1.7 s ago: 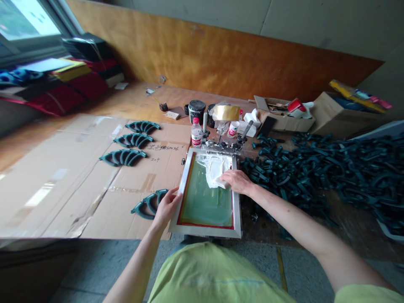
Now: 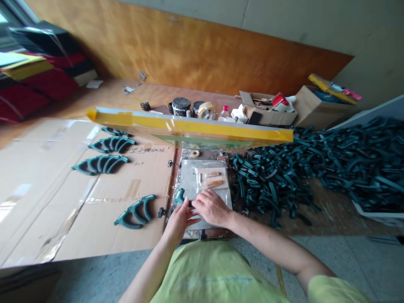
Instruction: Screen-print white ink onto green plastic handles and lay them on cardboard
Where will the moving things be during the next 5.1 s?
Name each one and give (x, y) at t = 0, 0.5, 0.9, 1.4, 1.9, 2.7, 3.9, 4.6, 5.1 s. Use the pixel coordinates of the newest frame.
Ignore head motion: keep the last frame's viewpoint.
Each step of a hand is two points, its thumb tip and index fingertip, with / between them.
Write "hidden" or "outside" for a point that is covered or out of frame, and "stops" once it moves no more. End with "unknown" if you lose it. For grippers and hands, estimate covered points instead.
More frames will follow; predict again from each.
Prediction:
screen-printing frame: (196, 135) (196, 135) (196, 135) (201, 135) (198, 188) (197, 195) (207, 139) stops
small squeegee: (208, 141) (208, 141) (208, 141) (208, 141) (208, 141) (212, 174) hidden hidden hidden
green plastic handle: (186, 199) (118, 230) (114, 230) stops
green plastic handle: hidden hidden (245, 162) (210, 178) hidden hidden (209, 178) (108, 244) (108, 243)
left hand: (188, 198)/(194, 202) (123, 228)/(125, 238) unknown
right hand: (197, 205)/(197, 201) (248, 166)/(246, 161) (240, 169)/(240, 156) (214, 180)/(212, 177) (235, 160)/(232, 157) (218, 177)/(213, 179) (215, 179)/(215, 173) (250, 170)/(246, 165) (249, 165)/(251, 154)

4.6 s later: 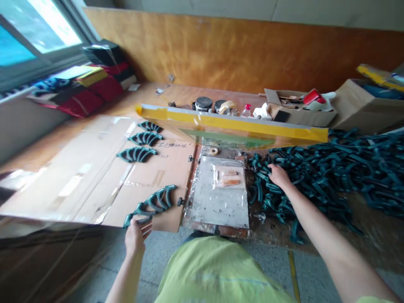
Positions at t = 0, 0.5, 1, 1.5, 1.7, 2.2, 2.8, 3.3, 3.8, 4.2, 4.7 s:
screen-printing frame: (226, 133) (226, 133) (226, 133) (226, 133) (226, 133) (226, 133) (226, 133) (226, 133) (225, 158) (214, 192) (214, 190)
small squeegee: hidden hidden hidden hidden hidden hidden hidden hidden (228, 138) (225, 154) (230, 171)
green plastic handle: (169, 194) (169, 194) (169, 194) (169, 194) (169, 194) (168, 193) (137, 172) stops
green plastic handle: (160, 199) (160, 199) (160, 199) (160, 199) (160, 199) (160, 197) (128, 173) stops
green plastic handle: (152, 203) (152, 203) (152, 203) (152, 203) (152, 203) (151, 201) (120, 173) stops
green plastic handle: (143, 210) (143, 210) (143, 210) (143, 210) (143, 210) (140, 209) (109, 174) (115, 176) stops
green plastic handle: (137, 221) (137, 220) (137, 220) (136, 219) (138, 215) (136, 219) (102, 178) (107, 179) stops
green plastic handle: hidden (276, 163) (243, 176) (239, 177) (234, 176) (229, 177) (221, 174) (221, 174) hidden hidden hidden
right hand: (270, 172)/(265, 167) (268, 168)/(272, 156) (242, 177)/(244, 174) (239, 179)/(240, 176) (235, 179)/(236, 177) (232, 180)/(234, 179) (230, 178)/(225, 176) (222, 182)/(218, 172) (247, 173)/(243, 169) (228, 157)/(225, 152) (235, 174)/(230, 177)

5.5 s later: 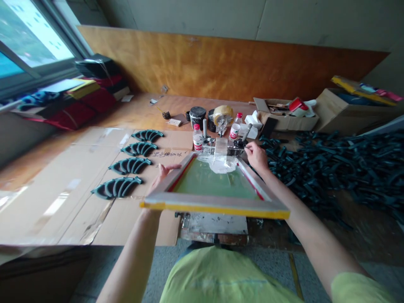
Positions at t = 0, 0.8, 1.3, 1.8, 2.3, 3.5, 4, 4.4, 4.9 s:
screen-printing frame: (215, 182) (215, 142) (215, 142) (212, 193) (211, 197) (215, 174) (214, 142) stops
small squeegee: (221, 148) (221, 148) (221, 148) (221, 148) (222, 171) (222, 149) stops
green plastic handle: hidden hidden (223, 181) hidden hidden hidden (203, 198) (186, 205) (160, 216)
right hand: (242, 153)/(241, 149) (251, 189)/(250, 187) (227, 186)/(224, 185) (242, 172)/(244, 171) (225, 174)/(221, 175) (242, 157)/(242, 154) (215, 201)/(213, 197) (252, 196)/(254, 191) (222, 186)/(219, 185)

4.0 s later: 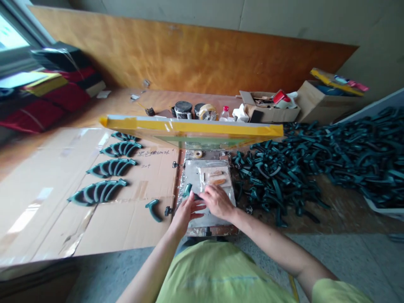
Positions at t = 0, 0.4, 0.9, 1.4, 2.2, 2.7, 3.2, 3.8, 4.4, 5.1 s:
screen-printing frame: (197, 135) (197, 135) (197, 135) (200, 188) (201, 193) (201, 193) (204, 155) (196, 133) (196, 133) (201, 185)
small squeegee: (209, 143) (209, 143) (209, 143) (209, 143) (216, 175) (211, 164) (209, 142) stops
green plastic handle: (192, 193) (175, 201) (143, 217) stops
green plastic handle: hidden hidden (211, 177) hidden hidden hidden (213, 176) (175, 205) (145, 222) (141, 223)
right hand: (205, 195)/(203, 192) (242, 187)/(243, 182) (212, 180)/(208, 179) (232, 164)/(228, 160) (222, 178)/(216, 181) (214, 169)/(208, 165) (229, 159)/(229, 158) (213, 197)/(209, 194) (227, 177)/(222, 171) (231, 161)/(227, 155)

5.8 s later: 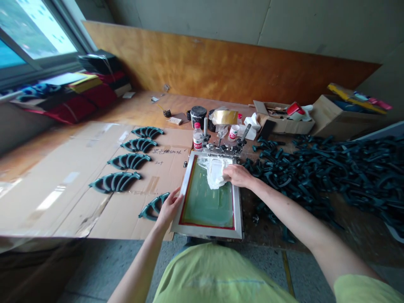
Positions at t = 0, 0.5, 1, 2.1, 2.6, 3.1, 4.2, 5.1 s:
screen-printing frame: (208, 194) (208, 195) (218, 137) (216, 138) (216, 138) (212, 188) (207, 195) (222, 139)
small squeegee: (225, 174) (219, 157) hidden hidden hidden (221, 149) (224, 178) hidden
green plastic handle: hidden hidden (221, 180) hidden hidden (140, 220) stops
green plastic handle: hidden hidden hidden (253, 167) (219, 180) hidden hidden (220, 176)
left hand: (183, 195)/(180, 189) (181, 192)/(178, 184) (167, 137)/(182, 142) unknown
right hand: (228, 177)/(224, 179) (221, 164)/(217, 153) (228, 178)/(230, 172) (258, 173)/(254, 168) (225, 183)/(218, 180) unknown

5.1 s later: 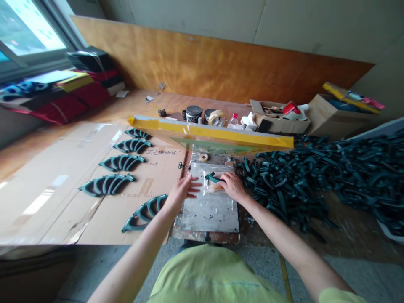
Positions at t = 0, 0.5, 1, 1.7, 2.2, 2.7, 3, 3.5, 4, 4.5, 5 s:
screen-printing frame: (210, 140) (210, 140) (210, 140) (210, 140) (210, 140) (210, 140) (210, 140) (204, 196) (203, 196) (203, 197) (211, 146)
small squeegee: hidden hidden hidden hidden hidden hidden hidden (215, 157) (218, 180) (215, 166) hidden
green plastic handle: (162, 201) (162, 201) (162, 201) (160, 202) (111, 207) (107, 209) (103, 210) stops
green plastic handle: (153, 207) (153, 207) (153, 207) (148, 209) (90, 209) (92, 213) stops
green plastic handle: (144, 214) (144, 214) (144, 214) (136, 218) (75, 211) (81, 215) stops
green plastic handle: (133, 225) (133, 225) (133, 225) (127, 226) (62, 216) (70, 218) stops
green plastic handle: (214, 178) (128, 234) (126, 233) (119, 238) (50, 224) (57, 224) stops
green plastic handle: hidden hidden (253, 167) (216, 181) (215, 181) (212, 182) (215, 181) hidden hidden hidden (217, 181)
left hand: (190, 173)/(196, 177) (133, 232)/(144, 229) (130, 232)/(137, 239) (162, 209)/(150, 214) (107, 217)/(97, 215) unknown
right hand: (217, 186)/(218, 185) (248, 177)/(247, 172) (247, 170)/(249, 160) (219, 184)/(216, 183) (220, 183)/(216, 184) (207, 190)/(204, 177) (223, 190)/(218, 183) (218, 163)/(216, 155) (223, 182)/(219, 185) (216, 171)/(211, 165) (228, 172)/(229, 169)

